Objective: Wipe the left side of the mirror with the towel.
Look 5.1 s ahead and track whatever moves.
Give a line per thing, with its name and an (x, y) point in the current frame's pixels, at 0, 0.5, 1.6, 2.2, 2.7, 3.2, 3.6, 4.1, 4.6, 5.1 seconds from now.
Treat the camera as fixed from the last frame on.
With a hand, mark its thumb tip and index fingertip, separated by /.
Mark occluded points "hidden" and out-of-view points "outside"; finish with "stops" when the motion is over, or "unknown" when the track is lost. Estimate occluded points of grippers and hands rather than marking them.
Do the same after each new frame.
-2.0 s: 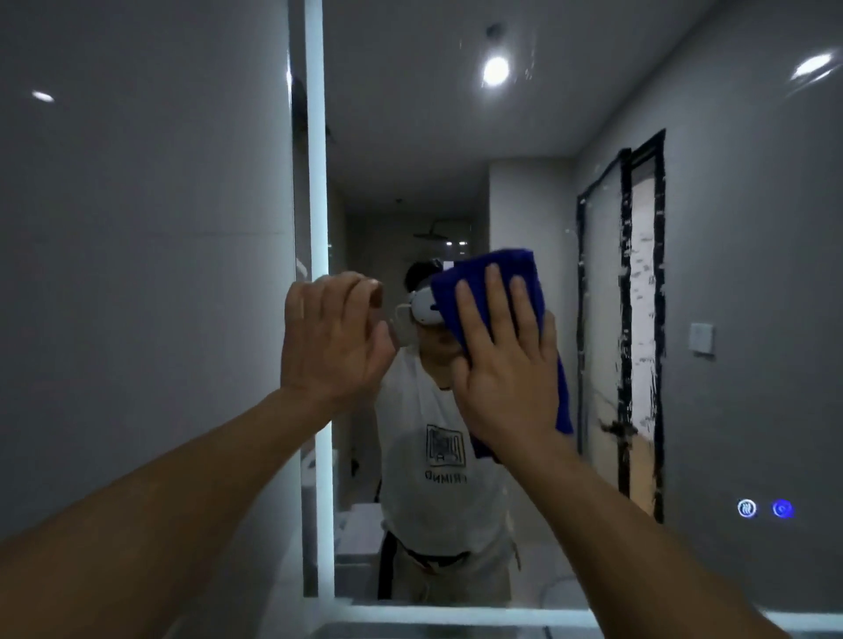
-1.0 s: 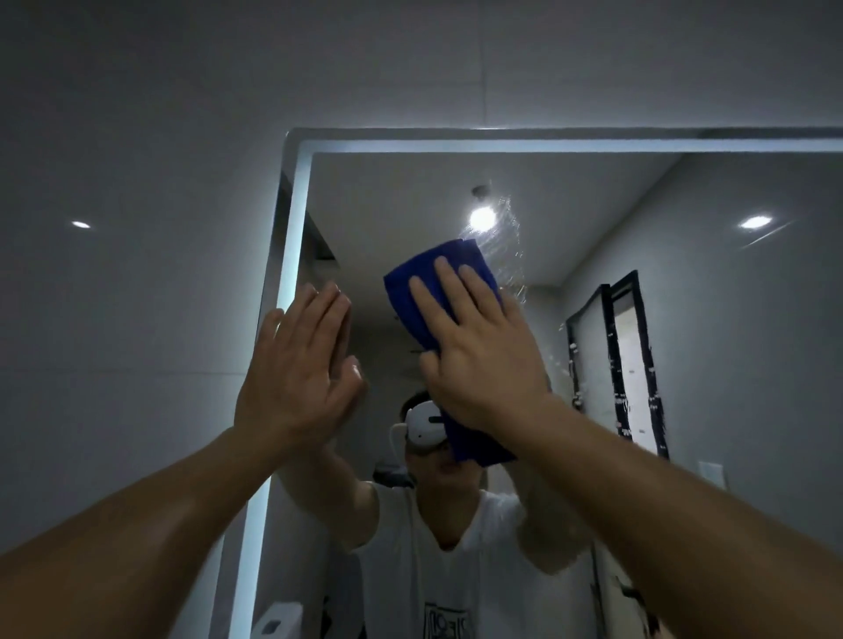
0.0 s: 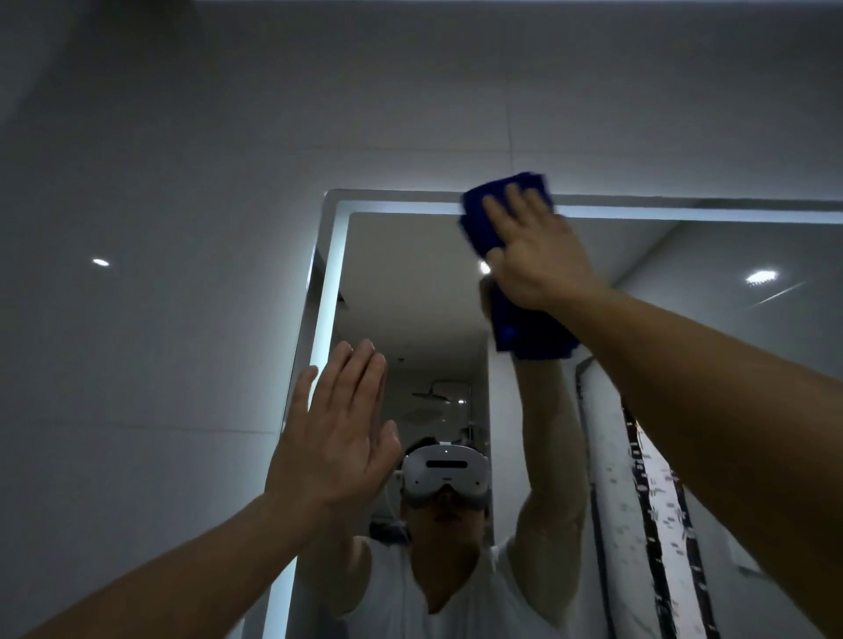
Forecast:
blue towel: (518, 261) (459, 289) (571, 256) (559, 314) (552, 365) (551, 408) outside outside outside outside
left hand: (389, 419)/(375, 356) (390, 418)/(376, 359) (393, 419)/(376, 358) (392, 417)/(373, 359) (383, 421)/(375, 377) (419, 530)/(400, 463) (417, 571)/(400, 494) (419, 569)/(400, 495) (423, 572)/(400, 495) (427, 575)/(402, 495)
right hand: (492, 244)/(494, 188) (433, 282)/(417, 230) (536, 237)/(551, 182) (527, 298)/(542, 239) (512, 349)/(530, 287) (513, 403)/(527, 332) outside/(498, 623) outside outside outside

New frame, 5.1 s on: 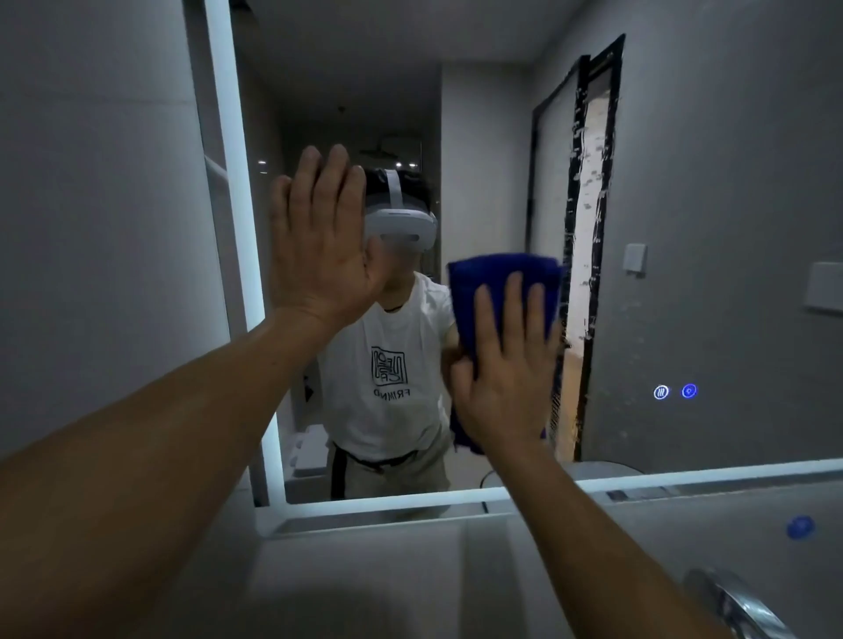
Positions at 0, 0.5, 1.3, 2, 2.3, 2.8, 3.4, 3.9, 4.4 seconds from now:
blue towel: (503, 340) (528, 356) (527, 411) (544, 340) (564, 172) (574, 72) (559, 93) (570, 48) (570, 55)
left hand: (377, 230)/(348, 165) (378, 230)/(351, 166) (374, 233)/(347, 169) (379, 233)/(354, 149) (380, 233)/(360, 159) (380, 235)/(362, 162) (380, 238)/(360, 169) (382, 235)/(365, 160) (417, 85)/(406, 63)
right hand: (465, 344)/(491, 281) (496, 351)/(519, 294) (495, 430)/(503, 377) (510, 343)/(522, 280) (530, 175)/(557, 87) (534, 57)/outside (519, 93)/outside (535, 45)/outside (533, 56)/outside

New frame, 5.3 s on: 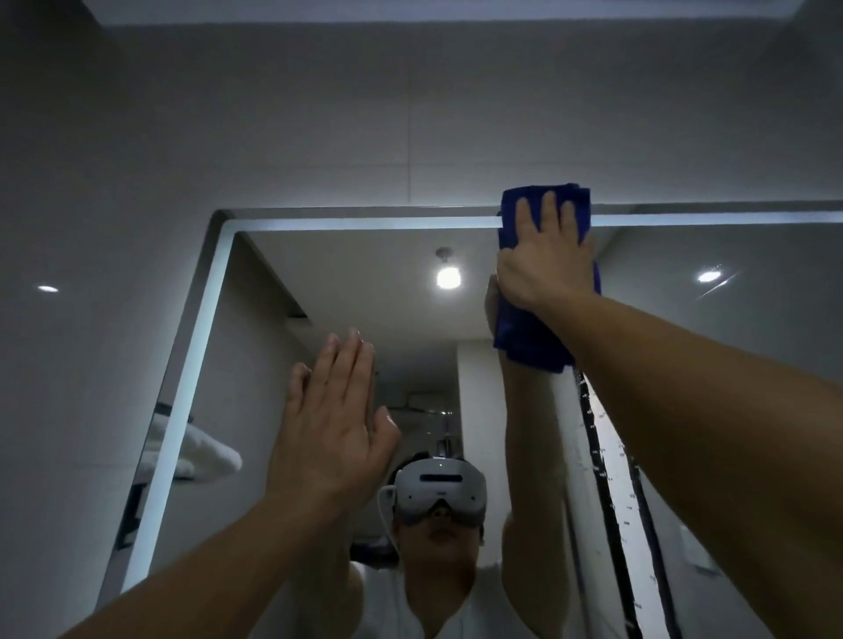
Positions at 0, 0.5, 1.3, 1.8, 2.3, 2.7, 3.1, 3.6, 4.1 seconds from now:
blue towel: (544, 273) (524, 252) (505, 282) (487, 303) (543, 388) (528, 502) (557, 513) (578, 587) (595, 621)
left hand: (383, 403)/(363, 335) (384, 405)/(365, 337) (387, 406)/(366, 341) (384, 405)/(364, 337) (384, 414)/(365, 349) (375, 412)/(369, 387) (425, 576)/(405, 494) (424, 590)/(403, 499) (422, 590)/(403, 498)
right hand: (501, 249)/(531, 194) (484, 239)/(502, 179) (481, 271)/(475, 217) (466, 293)/(449, 239) (509, 401)/(490, 336) (489, 527)/(475, 439) (509, 517)/(520, 428) (529, 587)/(544, 489) (539, 610)/(563, 511)

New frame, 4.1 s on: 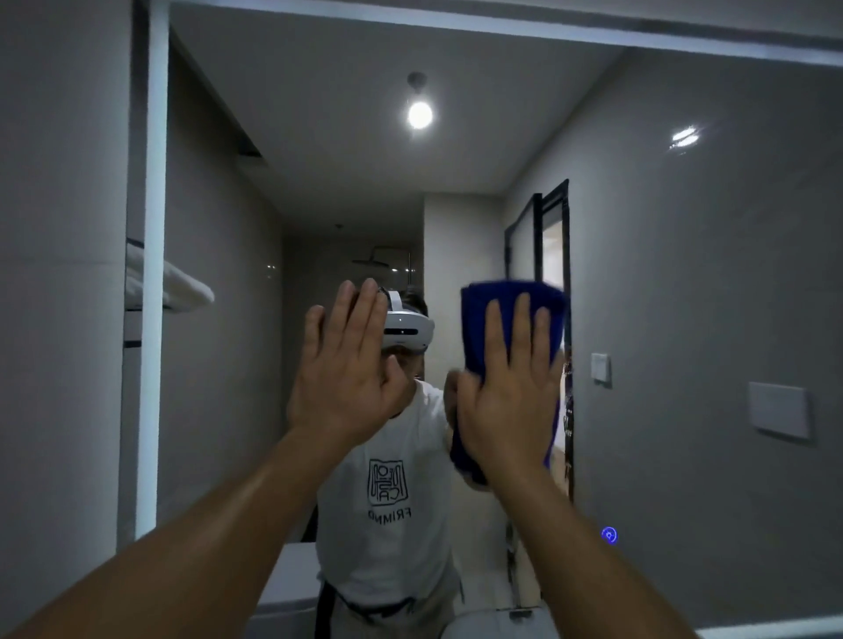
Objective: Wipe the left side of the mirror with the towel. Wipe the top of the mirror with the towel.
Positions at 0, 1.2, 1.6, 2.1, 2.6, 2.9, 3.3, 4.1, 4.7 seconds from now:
blue towel: (511, 372) (512, 456) (527, 487) (540, 614) (528, 599) outside outside (583, 584) (653, 568)
left hand: (388, 357)/(373, 296) (404, 393)/(389, 333) (399, 470)/(395, 413) (398, 470)/(395, 412) (469, 454)/(471, 393) (490, 407)/(488, 349) (491, 408)/(487, 350) (493, 409)/(489, 350) (494, 465)/(488, 405)
right hand: (473, 368)/(501, 304) (471, 462)/(494, 399) (486, 490)/(502, 427) (509, 623)/(514, 559) (501, 614)/(508, 542) outside/(529, 599) outside/(517, 608) (556, 605)/(555, 540) (620, 572)/(639, 502)

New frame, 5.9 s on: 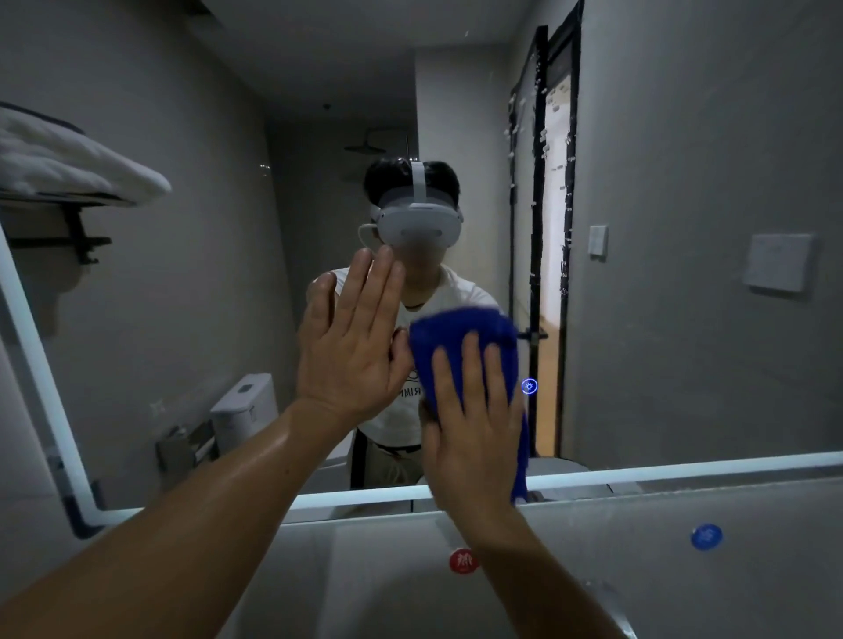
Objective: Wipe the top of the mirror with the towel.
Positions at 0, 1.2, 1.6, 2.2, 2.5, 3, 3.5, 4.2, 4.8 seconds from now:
blue towel: (469, 398) (512, 495) (492, 358) (466, 372) (458, 475) (431, 340) (524, 251) (558, 173) (465, 206)
left hand: (403, 324)/(387, 260) (399, 322)/(387, 260) (398, 323)/(385, 260) (399, 323)/(388, 261) (399, 325)/(388, 263) (357, 254)/(353, 196) (331, 191)/(315, 125) (338, 191)/(319, 114) (338, 192)/(319, 118)
right hand: (433, 409)/(451, 344) (493, 509)/(489, 462) (459, 361)/(479, 288) (436, 381)/(444, 308) (424, 484)/(432, 434) (398, 351)/(407, 277) (489, 256)/(505, 181) (513, 178)/(538, 85) (428, 227)/(427, 142)

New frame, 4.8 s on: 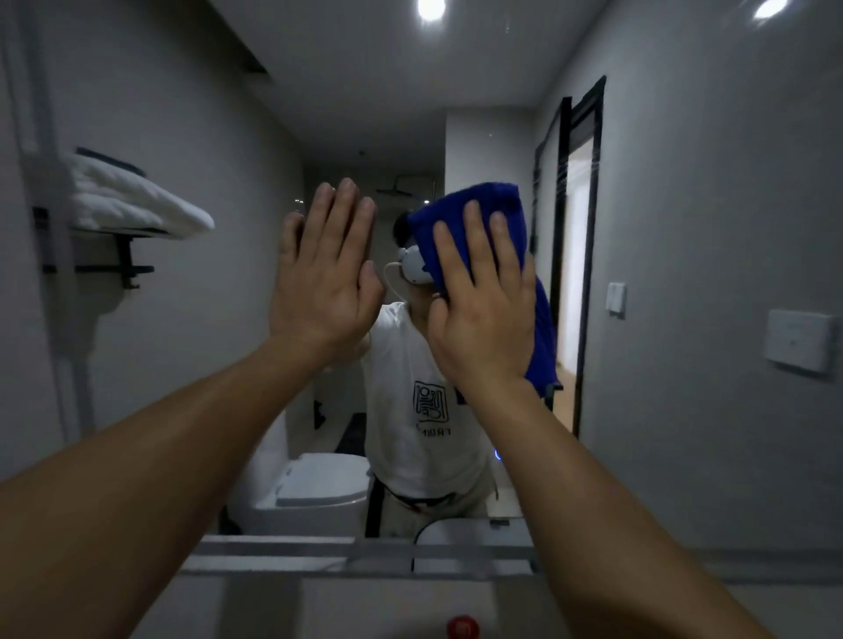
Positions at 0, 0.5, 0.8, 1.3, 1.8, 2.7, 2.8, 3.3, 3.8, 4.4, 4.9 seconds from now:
blue towel: (482, 279) (505, 459) (578, 404) (594, 491) (509, 542) (585, 461) (593, 463) (610, 398) (569, 349) (566, 135) (595, 91)
left hand: (368, 260)/(357, 197) (369, 262)/(358, 197) (367, 263)/(360, 198) (376, 270)/(362, 203) (431, 334)/(424, 272) (433, 335)/(424, 273) (432, 336)/(425, 274) (437, 330)/(426, 273) (430, 292)/(422, 255) (407, 140)/(388, 61) (405, 131)/(386, 59)
right hand: (447, 295)/(451, 223) (469, 470)/(476, 399) (549, 411)/(560, 351) (563, 501)/(574, 432) (481, 561)/(467, 509) (559, 463)/(574, 400) (563, 465)/(577, 403) (573, 408)/(563, 354) (540, 378)/(503, 330) (517, 157)/(497, 89) (544, 83)/(552, 2)

